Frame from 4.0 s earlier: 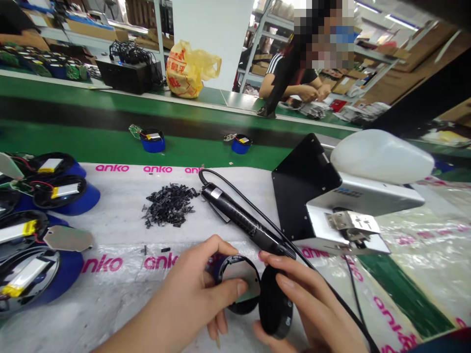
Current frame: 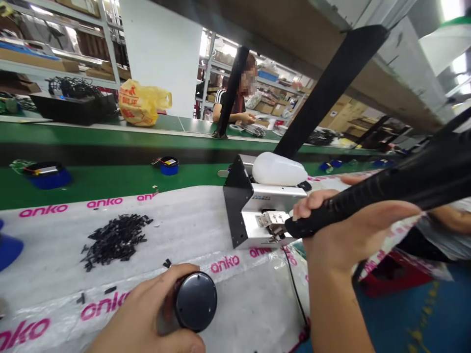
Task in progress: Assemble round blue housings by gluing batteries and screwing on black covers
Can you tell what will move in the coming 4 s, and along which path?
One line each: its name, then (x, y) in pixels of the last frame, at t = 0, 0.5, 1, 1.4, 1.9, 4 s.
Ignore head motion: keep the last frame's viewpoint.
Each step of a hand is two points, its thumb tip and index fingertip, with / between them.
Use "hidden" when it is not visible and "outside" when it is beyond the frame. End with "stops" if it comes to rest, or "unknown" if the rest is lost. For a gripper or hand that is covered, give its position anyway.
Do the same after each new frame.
round blue housing: (180, 306) (175, 307) (171, 308) (187, 301) (181, 309) outside
round black cover: (196, 301) (190, 305) (189, 305) (197, 303) (196, 309) outside
black electric screwdriver: (383, 191) (379, 193) (375, 195) (372, 198) (297, 226) (197, 241)
round blue housing: (169, 166) (169, 166) (169, 166) (169, 166) (169, 166) (159, 166)
left hand: (197, 343)/(200, 274) (207, 352)/(206, 288) (205, 346)/(205, 283) (191, 322)/(198, 263) (211, 352)/(207, 282) (165, 180)/(166, 168)

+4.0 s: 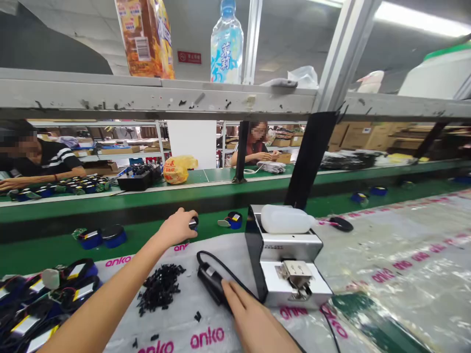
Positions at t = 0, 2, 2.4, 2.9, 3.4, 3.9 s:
black electric screwdriver: (224, 292) (230, 304) stops
round blue housing: (191, 224) outside outside outside (201, 350) outside
left hand: (196, 232)/(196, 221) (187, 314)/(189, 296) (189, 337)/(192, 334) (173, 336)/(190, 337) (180, 284)/(185, 288) (174, 288)/(177, 293)

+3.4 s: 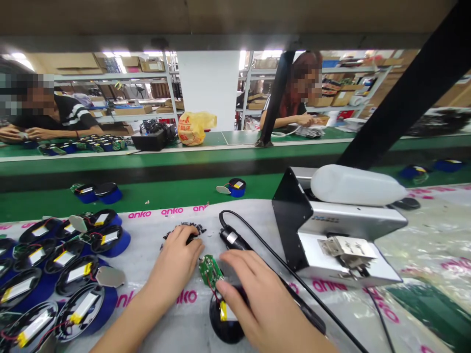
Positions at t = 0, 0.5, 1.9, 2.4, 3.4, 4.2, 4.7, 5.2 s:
round blue housing: (228, 314) (225, 318) (222, 311) (222, 300) (228, 306) stops
left hand: (200, 242)/(204, 246) (194, 247)/(198, 251) (205, 253)/(198, 280) (223, 305)/(224, 265) (240, 301)/(241, 286) (222, 292)/(237, 276) (224, 292)/(237, 277) (226, 290)/(237, 276)
right hand: (222, 280)/(214, 264) (219, 290)/(214, 294) (223, 294)/(212, 276) (233, 285)/(214, 254) unknown

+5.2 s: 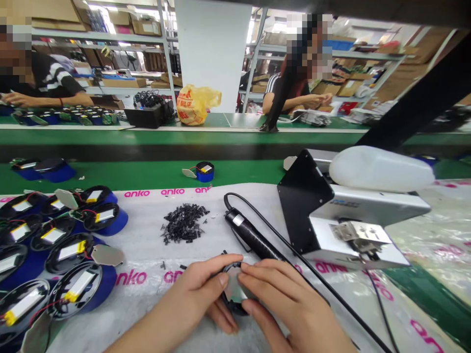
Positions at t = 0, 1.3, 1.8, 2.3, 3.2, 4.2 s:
round blue housing: (235, 287) hidden hidden (240, 296) (229, 291) (225, 295)
round black cover: hidden hidden (436, 212) (365, 348) (243, 294) (242, 297)
right hand: (252, 292)/(235, 279) (422, 172)/(432, 165) (422, 208)/(420, 197) outside/(337, 333) (248, 315)/(235, 269) (260, 306)/(240, 269)

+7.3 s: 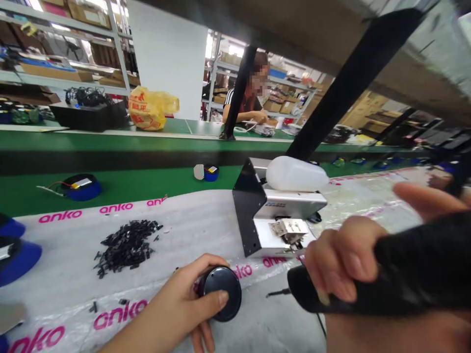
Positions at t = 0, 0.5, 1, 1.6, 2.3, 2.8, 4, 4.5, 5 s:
black electric screwdriver: (390, 275) (334, 272) (291, 270) (443, 187) (298, 208) (348, 221) (312, 204) (311, 226) (257, 211)
round blue housing: (209, 291) (197, 290) (203, 291) (210, 298) (201, 298) (202, 298) (196, 310) (192, 316) (124, 187)
round black cover: (222, 293) (207, 289) (213, 290) (226, 297) (216, 300) (219, 300) (212, 318) (206, 321) (127, 181)
left hand: (233, 295)/(228, 275) (229, 295)/(231, 289) (225, 295)/(233, 277) (223, 333)/(230, 268) (235, 348)/(233, 281) (237, 347)/(235, 275) outside/(234, 283) outside/(232, 289) (145, 194)/(136, 178)

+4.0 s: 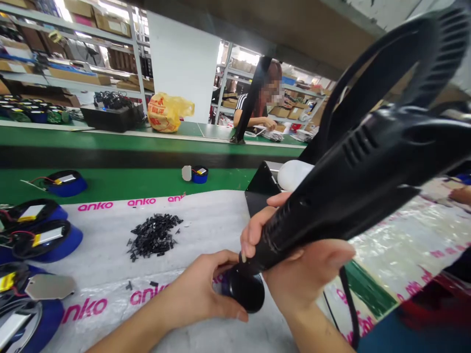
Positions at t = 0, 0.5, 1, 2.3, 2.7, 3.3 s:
black electric screwdriver: (346, 191) (341, 211) (281, 204) (236, 241) stops
white plastic glue bottle: (296, 176) (296, 176) (296, 176) (309, 179) (307, 200) (302, 257)
round blue housing: (230, 283) (228, 287) (159, 179) (107, 185) stops
round black cover: (247, 288) (242, 290) (161, 175) (104, 177) stops
round blue housing: (199, 175) (199, 175) (199, 175) (228, 299) (208, 311) (210, 306)
left hand: (257, 328)/(255, 270) (256, 326)/(253, 275) (171, 188)/(163, 173) (225, 325)/(226, 254) (228, 327)/(226, 264) (218, 345)/(231, 283)
right hand: (357, 238)/(273, 208) (295, 270)/(265, 221) (268, 220)/(280, 174) (305, 184)/(305, 163) unknown

